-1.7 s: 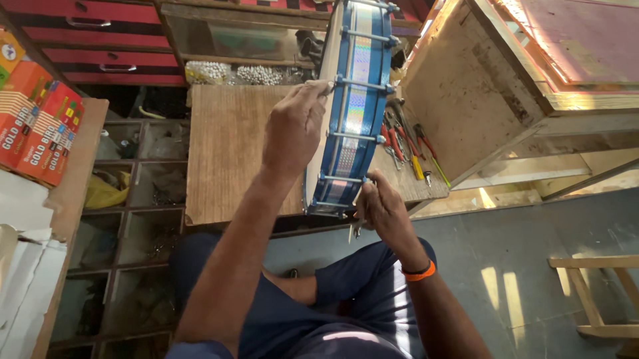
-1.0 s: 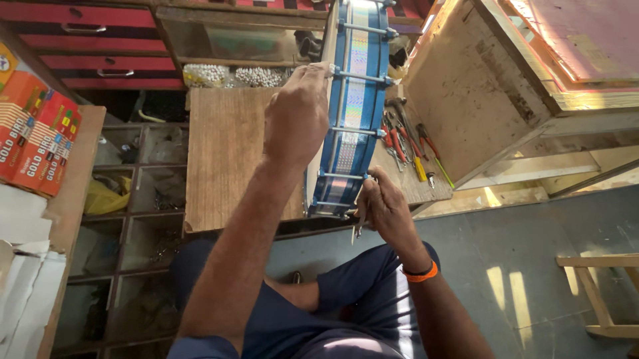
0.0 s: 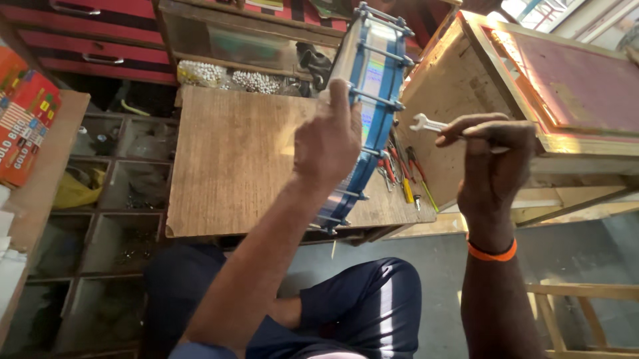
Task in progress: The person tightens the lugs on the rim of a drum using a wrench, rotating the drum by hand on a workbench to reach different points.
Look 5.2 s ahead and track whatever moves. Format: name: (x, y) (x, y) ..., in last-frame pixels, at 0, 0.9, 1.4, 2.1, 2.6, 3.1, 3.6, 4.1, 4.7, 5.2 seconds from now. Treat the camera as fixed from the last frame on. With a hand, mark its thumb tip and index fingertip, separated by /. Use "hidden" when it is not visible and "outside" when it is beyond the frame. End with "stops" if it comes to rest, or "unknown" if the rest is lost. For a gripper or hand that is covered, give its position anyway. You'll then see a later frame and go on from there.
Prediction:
small silver open-end wrench: (442, 128) (417, 121) (415, 84) (437, 131) (415, 130) (402, 132) (414, 88) (452, 137) (421, 135) (412, 127)
left hand: (358, 104)/(340, 87) (356, 114)/(342, 101) (355, 118)/(337, 107) (355, 121)/(341, 102) (356, 118)/(341, 100) (357, 115)/(341, 101) (355, 121)/(338, 104) (355, 132)/(341, 102) (355, 133)/(343, 89) (354, 137)/(342, 92)
right hand: (474, 132)/(476, 133) (417, 133)/(420, 129) (427, 32)/(418, 47) (463, 134)/(467, 133) (416, 149)/(423, 151) (383, 171)/(395, 161) (429, 29)/(416, 50) (485, 143)/(487, 139) (416, 156)/(423, 158) (410, 147)/(415, 146)

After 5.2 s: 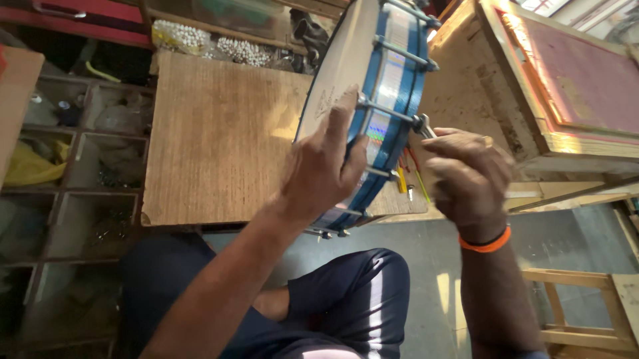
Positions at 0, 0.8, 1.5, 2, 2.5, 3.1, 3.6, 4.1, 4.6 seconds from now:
blue drum with metal lugs: (367, 108) (366, 115) (362, 135) (369, 135) (366, 132) (364, 133) (368, 131) (372, 132) (373, 133)
small silver open-end wrench: (433, 138) (485, 140) (344, 274) (349, 264) (344, 259) (339, 252) (339, 249) (395, 229) (452, 166)
left hand: (360, 140)/(351, 87) (361, 127)/(349, 79) (364, 115)/(353, 69) (379, 100)/(368, 55) (340, 75)/(350, 40) (333, 122)/(342, 101) (362, 138)/(341, 112) (365, 135)/(347, 113) (365, 136)/(348, 114)
right hand: (430, 162)/(434, 158) (539, 106)/(512, 99) (338, 226)/(336, 224) (346, 236)/(345, 226) (344, 234)/(345, 222) (344, 230)/(346, 217) (341, 228)/(345, 217) (404, 214)/(401, 197) (466, 170)/(480, 175)

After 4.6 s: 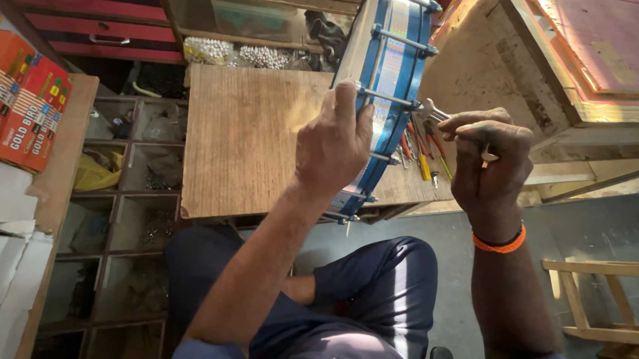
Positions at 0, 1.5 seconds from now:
small silver open-end wrench: (451, 124) (442, 74)
right hand: (465, 126)/(478, 129) (477, 12)/(461, 35)

